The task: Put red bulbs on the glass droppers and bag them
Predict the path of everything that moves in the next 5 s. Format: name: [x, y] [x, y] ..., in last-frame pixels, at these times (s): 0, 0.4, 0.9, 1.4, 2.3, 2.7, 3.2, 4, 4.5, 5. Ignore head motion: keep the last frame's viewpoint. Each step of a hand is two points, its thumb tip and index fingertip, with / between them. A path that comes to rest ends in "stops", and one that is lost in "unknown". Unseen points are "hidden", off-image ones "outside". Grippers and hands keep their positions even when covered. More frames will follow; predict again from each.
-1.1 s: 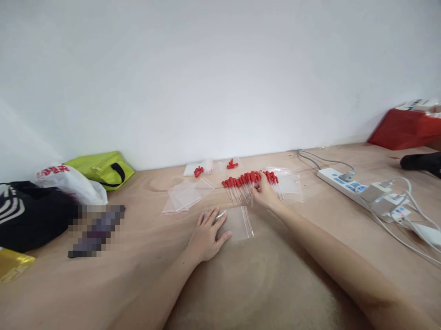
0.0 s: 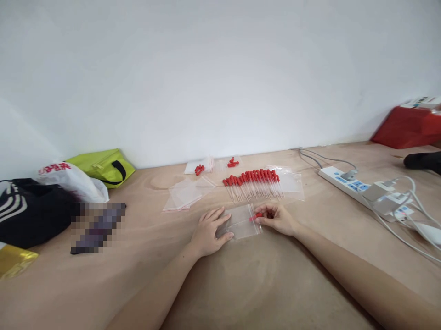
glass dropper with red bulb: [248, 219] [241, 223] [237, 223] [242, 223] stops
glass dropper with red bulb: hidden hidden hidden hidden [257, 182] [277, 194] [252, 210] [237, 218] stops
left hand: [232, 235]/[231, 216] [232, 234]/[231, 217] [229, 232]/[230, 218] [228, 231]/[231, 222] [226, 231]/[228, 224] [227, 232]/[228, 225] [228, 232]/[229, 218] [228, 232]/[230, 221] stops
right hand: [255, 220]/[255, 213] [253, 221]/[255, 218] [251, 220]/[248, 224] [253, 225]/[253, 222] [253, 182]/[253, 173] [274, 193]/[284, 179] [257, 208]/[258, 205] [249, 213]/[258, 210] [255, 182]/[254, 182] [255, 175]/[255, 177]

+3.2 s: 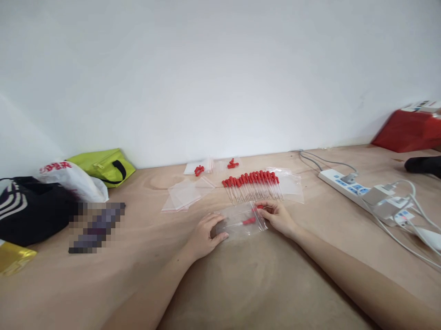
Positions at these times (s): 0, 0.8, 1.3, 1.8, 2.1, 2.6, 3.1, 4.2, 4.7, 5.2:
glass dropper with red bulb: [251, 212] [236, 220] stops
glass dropper with red bulb: hidden hidden [257, 186] [257, 183] [270, 196] [254, 212] [238, 218] stops
glass dropper with red bulb: hidden hidden hidden hidden hidden hidden hidden [256, 186] [273, 195] [267, 200]
right hand: [256, 211]/[257, 207] [248, 216]/[257, 212] [255, 184]/[254, 184] [255, 177]/[254, 179] [267, 188]/[273, 179] [262, 203]/[264, 200] [251, 214]/[247, 218] [252, 189]/[252, 182] [269, 192]/[270, 177] [267, 195]/[276, 192]

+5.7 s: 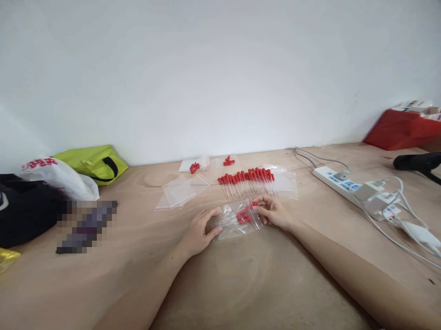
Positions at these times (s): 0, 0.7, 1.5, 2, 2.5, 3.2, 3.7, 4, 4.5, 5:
clear zip bag: [236, 218] [237, 219] [236, 219] [237, 220] [237, 220] [235, 219] [235, 220] [236, 224] [229, 220] [210, 199]
glass dropper with red bulb: [243, 211] [234, 213] [232, 213] [232, 213] [232, 213] [232, 213] [232, 213] hidden hidden hidden
glass dropper with red bulb: hidden hidden [249, 182] [264, 197] [259, 201] [233, 210] [231, 211] hidden hidden hidden
left hand: [219, 227]/[220, 210] [220, 228]/[224, 218] [220, 229]/[225, 221] [220, 229]/[225, 221] [220, 229]/[225, 220] [220, 228]/[225, 218] [218, 229]/[225, 218] [211, 228]/[226, 221] [190, 198]/[191, 199] [183, 200]/[188, 198]
right hand: [253, 207]/[256, 204] [251, 205]/[247, 208] [247, 183]/[248, 175] [260, 197]/[270, 183] [260, 196]/[268, 192] [246, 209]/[251, 208] [248, 216]/[251, 203] [246, 213]/[254, 212] [246, 209]/[250, 207] [219, 204]/[220, 197]

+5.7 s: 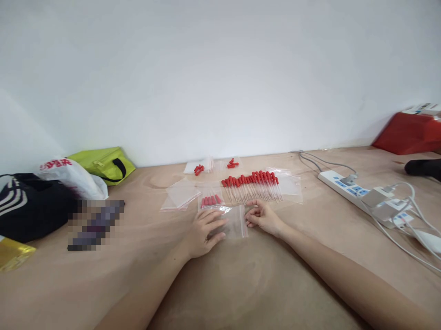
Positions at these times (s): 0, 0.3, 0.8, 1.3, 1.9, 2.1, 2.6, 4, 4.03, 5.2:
clear zip bag: [227, 223] [229, 222] [225, 218] [233, 225] [234, 227] [234, 225] stops
glass dropper with red bulb: hidden hidden hidden hidden [239, 182] [259, 190] [257, 205] [235, 229] stops
glass dropper with red bulb: hidden hidden hidden hidden hidden hidden hidden [248, 187] [249, 186] [236, 222]
right hand: [244, 218]/[247, 207] [244, 226]/[246, 223] [248, 246]/[234, 222] [238, 190]/[242, 192] [237, 178]/[237, 180] [257, 183]/[261, 175] [263, 199]/[263, 198] [238, 186]/[241, 186] [239, 185]/[242, 186] [247, 219]/[251, 217]

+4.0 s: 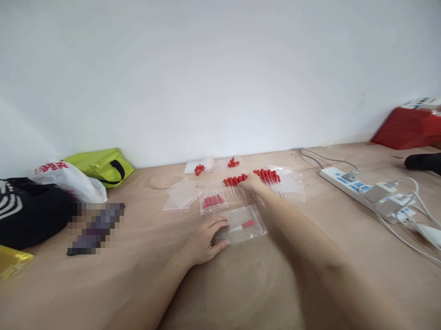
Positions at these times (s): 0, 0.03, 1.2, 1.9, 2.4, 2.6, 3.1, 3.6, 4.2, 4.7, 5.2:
glass dropper with red bulb: [251, 185] [251, 185] [241, 222] [239, 225] stops
glass dropper with red bulb: hidden hidden hidden [250, 184] [263, 193] [271, 200] [252, 213] [240, 224] stops
glass dropper with red bulb: hidden hidden hidden hidden hidden hidden hidden hidden [245, 188] [250, 183] [269, 201]
right hand: [240, 185]/[243, 185] [241, 184]/[244, 185] [251, 218]/[255, 216] [246, 182]/[247, 175] [262, 188]/[266, 173] [271, 196]/[276, 186] [257, 209]/[262, 208] [253, 219]/[251, 229] [241, 186]/[240, 183] [247, 184]/[249, 174] [269, 196]/[276, 191]

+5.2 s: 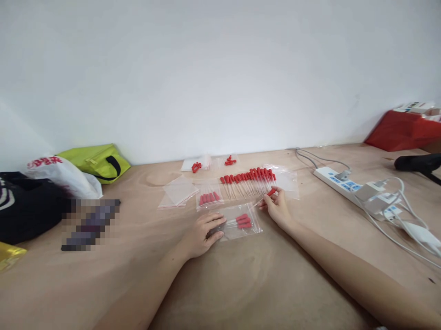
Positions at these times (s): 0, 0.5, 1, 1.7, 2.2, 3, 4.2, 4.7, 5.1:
glass dropper with red bulb: [264, 199] [238, 214] [233, 214] stops
glass dropper with red bulb: hidden hidden hidden [247, 184] [272, 192] [266, 198] [250, 211] [235, 213] [234, 213]
right hand: [264, 194]/[271, 189] [249, 208]/[252, 208] [251, 200]/[250, 202] [242, 183]/[243, 183] [262, 198]/[270, 181] [267, 192]/[275, 185] [253, 212]/[258, 209] [248, 215]/[254, 211] [249, 211]/[256, 209]

